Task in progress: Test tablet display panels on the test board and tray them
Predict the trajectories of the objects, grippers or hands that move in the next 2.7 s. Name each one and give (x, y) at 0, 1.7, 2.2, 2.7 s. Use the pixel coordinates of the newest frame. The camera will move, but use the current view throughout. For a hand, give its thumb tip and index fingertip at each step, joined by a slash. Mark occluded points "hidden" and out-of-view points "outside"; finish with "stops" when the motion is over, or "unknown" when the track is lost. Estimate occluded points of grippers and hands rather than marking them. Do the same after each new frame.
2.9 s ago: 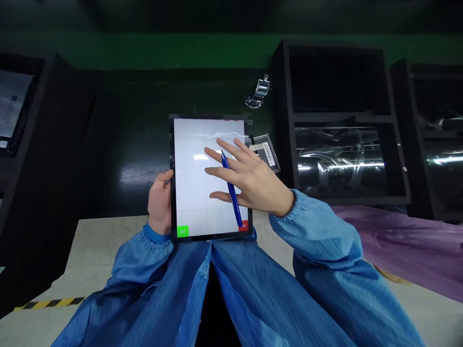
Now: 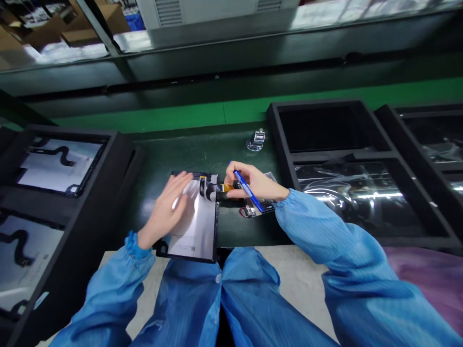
tablet display panel: (191, 218) (25, 249) outside outside
left hand: (184, 196)/(195, 178) outside/(6, 303) outside outside

